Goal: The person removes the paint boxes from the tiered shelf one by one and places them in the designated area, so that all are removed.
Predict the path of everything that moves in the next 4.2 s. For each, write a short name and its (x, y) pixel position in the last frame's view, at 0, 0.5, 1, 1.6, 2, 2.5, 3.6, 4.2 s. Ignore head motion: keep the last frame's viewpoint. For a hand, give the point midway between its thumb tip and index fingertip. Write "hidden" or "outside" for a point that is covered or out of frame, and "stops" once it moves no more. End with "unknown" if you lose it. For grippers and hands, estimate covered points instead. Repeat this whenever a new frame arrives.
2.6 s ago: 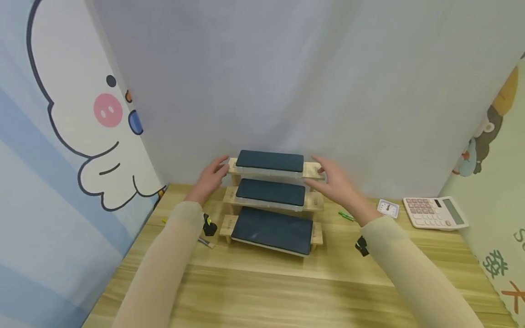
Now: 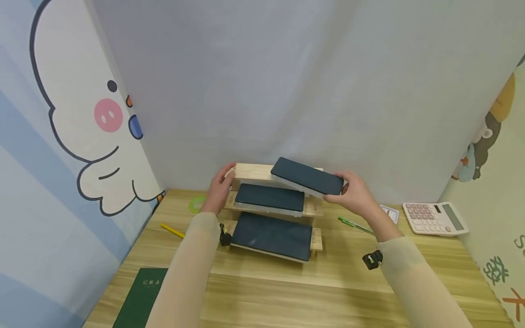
narrow paint box with dark teal lid: (307, 178) (322, 182) (341, 190) (355, 203) (356, 221) (349, 241) (340, 244) (341, 253)
left hand: (234, 167) (234, 166) (234, 167) (234, 166) (234, 167) (234, 166) (234, 167) (229, 185)
right hand: (321, 185) (332, 190) (348, 202) (361, 219) (359, 237) (351, 256) (335, 253) (310, 213)

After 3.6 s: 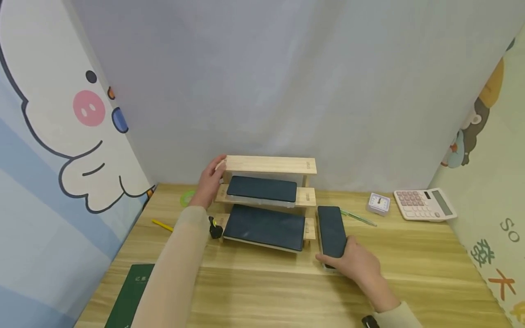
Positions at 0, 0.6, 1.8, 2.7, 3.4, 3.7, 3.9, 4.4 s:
narrow paint box with dark teal lid: (262, 190) (262, 190) (268, 192) (282, 197) (296, 201) (304, 203) (307, 204) (316, 207)
left hand: (225, 160) (220, 178) (223, 186) stops
right hand: (328, 243) (303, 205) (286, 193) (298, 199) (311, 205) (316, 209) (320, 210) (327, 213)

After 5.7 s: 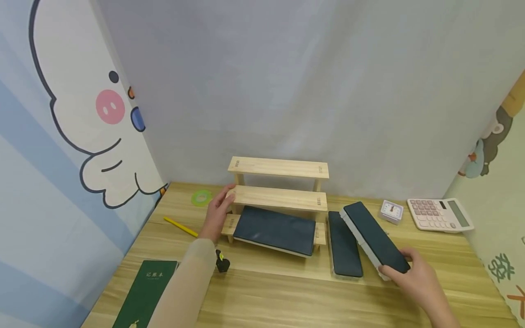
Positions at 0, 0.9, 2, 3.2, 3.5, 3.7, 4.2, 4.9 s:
narrow paint box with dark teal lid: (374, 239) (392, 253) (377, 246) (370, 243) stops
wide paint box with dark teal lid: (275, 231) (275, 231) (275, 231) (273, 230) (274, 230) (275, 230) (297, 240) (335, 248)
left hand: (233, 187) (233, 188) (232, 187) (232, 216) stops
right hand: (379, 251) (395, 265) (376, 252) (289, 230) (289, 229) (290, 230) (309, 238) (345, 249)

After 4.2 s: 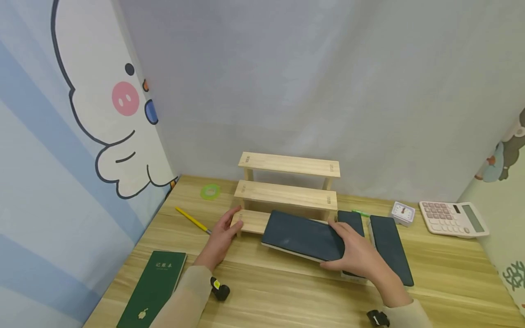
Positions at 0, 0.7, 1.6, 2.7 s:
wide paint box with dark teal lid: (305, 238) (344, 248) (386, 253) (434, 262)
right hand: (317, 237) (353, 249) (399, 260) (431, 277)

